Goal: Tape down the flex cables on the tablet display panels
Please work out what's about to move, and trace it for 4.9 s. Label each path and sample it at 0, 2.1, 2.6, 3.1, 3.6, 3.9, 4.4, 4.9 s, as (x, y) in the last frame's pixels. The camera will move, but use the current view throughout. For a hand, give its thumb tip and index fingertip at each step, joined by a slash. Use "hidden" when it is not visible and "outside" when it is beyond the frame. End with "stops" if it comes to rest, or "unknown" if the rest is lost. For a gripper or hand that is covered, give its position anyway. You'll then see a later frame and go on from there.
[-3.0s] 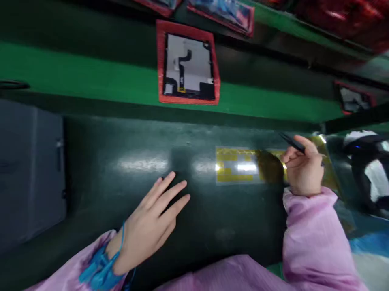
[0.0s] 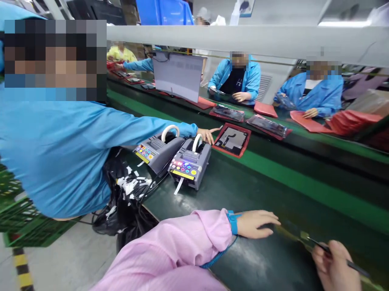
black tweezers: (334, 255) hidden hidden hidden hidden (319, 252) (287, 240) (310, 238)
tablet display panel with flex cable: hidden (388, 189) (278, 180) (261, 190) (248, 202) (250, 203) (251, 201) (267, 195)
red bubble-wrap sleeve: hidden outside (289, 186) (271, 184) (262, 228) (264, 228) (260, 215) (260, 215)
small yellow tape piece: (303, 235) hidden hidden hidden hidden (276, 227) hidden hidden
left hand: (273, 234)/(282, 227) (259, 186)/(262, 191) (269, 203)/(264, 181) (249, 182)/(245, 174) (242, 177)/(241, 176) (236, 182)/(233, 169) (237, 218)/(236, 199) (253, 204)/(252, 186)
right hand: (326, 238)/(327, 252) (366, 193)/(374, 189) (286, 192)/(274, 190) (270, 201)/(269, 192) unknown

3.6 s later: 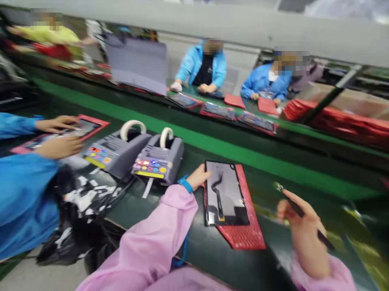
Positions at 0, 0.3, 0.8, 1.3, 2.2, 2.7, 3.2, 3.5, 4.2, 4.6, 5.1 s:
black tweezers: hidden (281, 226) (258, 220) (275, 214) (259, 223) (255, 222) (256, 223) (263, 222) (265, 226) (251, 207) (235, 183)
tablet display panel with flex cable: (225, 193) (225, 193) (226, 192) (239, 183) (232, 190) stops
red bubble-wrap sleeve: (238, 214) (240, 214) (235, 204) stops
white tape strip: (148, 188) (148, 188) (148, 188) (148, 188) (148, 188) (148, 188) (148, 188) (148, 188) (152, 188) (222, 214) (221, 196)
small yellow tape piece: hidden (248, 212) hidden hidden (232, 216) (228, 216) stops
left hand: (217, 170)/(216, 169) (211, 175)/(208, 163) (214, 211)/(212, 192) (226, 195)/(225, 177) (221, 224)/(229, 209) (221, 223)/(229, 208) (221, 224)/(230, 214) (222, 225)/(230, 218) (150, 188)/(159, 198) (217, 224)/(224, 220) (217, 205)/(222, 203)

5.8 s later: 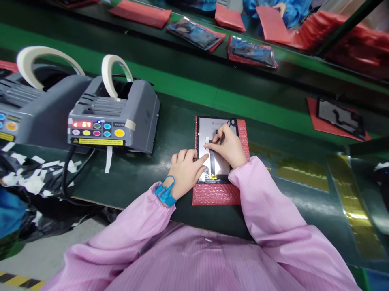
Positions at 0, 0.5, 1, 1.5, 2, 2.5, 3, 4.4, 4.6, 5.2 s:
black tweezers: (220, 137) (255, 133) (247, 133) (275, 125) (327, 109) outside (332, 174) (292, 178) (294, 181) (295, 181)
tablet display panel with flex cable: (218, 150) (218, 150) (218, 145) (225, 78) (213, 84) stops
red bubble-wrap sleeve: (221, 162) (221, 162) (223, 159) (229, 83) (215, 86) stops
tablet display panel with flex cable: (340, 118) (340, 118) (340, 118) (340, 118) (337, 97) (343, 108) hidden (227, 174) (230, 170) (230, 170)
red bubble-wrap sleeve: (336, 120) (336, 120) (336, 120) (336, 120) (337, 98) hidden hidden (229, 169) stops
white tape strip: (207, 150) (207, 145) (204, 141) hidden hidden hidden hidden hidden hidden hidden
small yellow tape piece: (213, 177) (213, 177) (214, 171) (219, 96) hidden hidden hidden hidden hidden hidden
left hand: (204, 167)/(207, 157) (201, 170)/(201, 152) (200, 168)/(198, 149) (196, 165)/(196, 151) (193, 167)/(196, 153) (262, 172)/(268, 125) (224, 182)/(217, 142) (200, 190)/(201, 162) (207, 215)/(212, 184) (208, 209)/(214, 183)
right hand: (205, 143)/(221, 139) (241, 131)/(253, 132) (231, 136)/(244, 132) (242, 72)/(247, 74) (278, 103)/(285, 101) outside (310, 179)/(324, 170) (290, 172)/(285, 174) (291, 175)/(290, 178) (289, 178)/(283, 175)

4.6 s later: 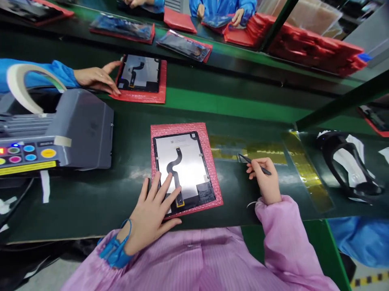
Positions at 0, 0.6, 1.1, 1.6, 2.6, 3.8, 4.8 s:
black tweezers: (255, 165) (256, 165) (256, 166) (254, 161) (253, 164) (247, 166) (220, 198)
white tape strip: (46, 186) (46, 186) (46, 186) (46, 186) (46, 186) (46, 186) (73, 183)
small yellow tape piece: hidden hidden hidden hidden hidden (226, 167) (192, 200)
left hand: (182, 219)/(182, 187) (183, 213)/(185, 185) (184, 210)/(188, 185) (184, 210)/(187, 184) (187, 205)/(189, 182) (187, 205)/(190, 181) (76, 196)/(95, 201)
right hand: (251, 160)/(253, 163) (249, 163)/(247, 162) (249, 164)/(248, 162) (247, 158)/(244, 157) (251, 162)/(246, 157) (232, 163)/(236, 167) (201, 197)/(208, 202)

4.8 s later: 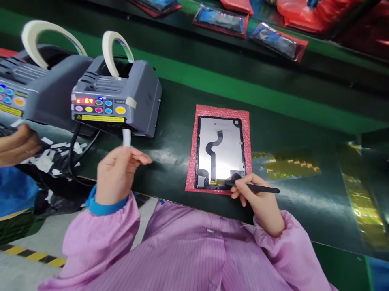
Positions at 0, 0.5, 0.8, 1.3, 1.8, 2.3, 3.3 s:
black tweezers: (254, 188) (246, 185) (245, 185) (244, 184) (244, 184) (255, 209) (226, 140)
white tape strip: (127, 138) (205, 175) (204, 173) (203, 172) (213, 187) (226, 207) (208, 152)
left hand: (131, 148)/(142, 157) (200, 184)/(211, 176) (200, 183)/(211, 176) (200, 183)/(211, 175) (199, 185)/(217, 176) (208, 213)/(231, 217) (201, 166)/(208, 159)
right hand: (234, 181)/(237, 188) (227, 179)/(230, 186) (225, 179)/(228, 185) (225, 179)/(228, 185) (225, 179)/(227, 184) (224, 216)/(239, 218) (206, 142)/(222, 140)

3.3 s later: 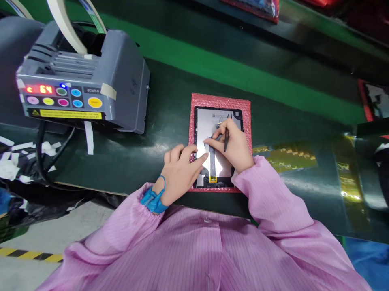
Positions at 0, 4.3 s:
black tweezers: (227, 136) (308, 148)
left hand: (199, 164)/(207, 156) (259, 194)/(270, 172)
right hand: (204, 138)/(222, 135) (297, 143)/(303, 142)

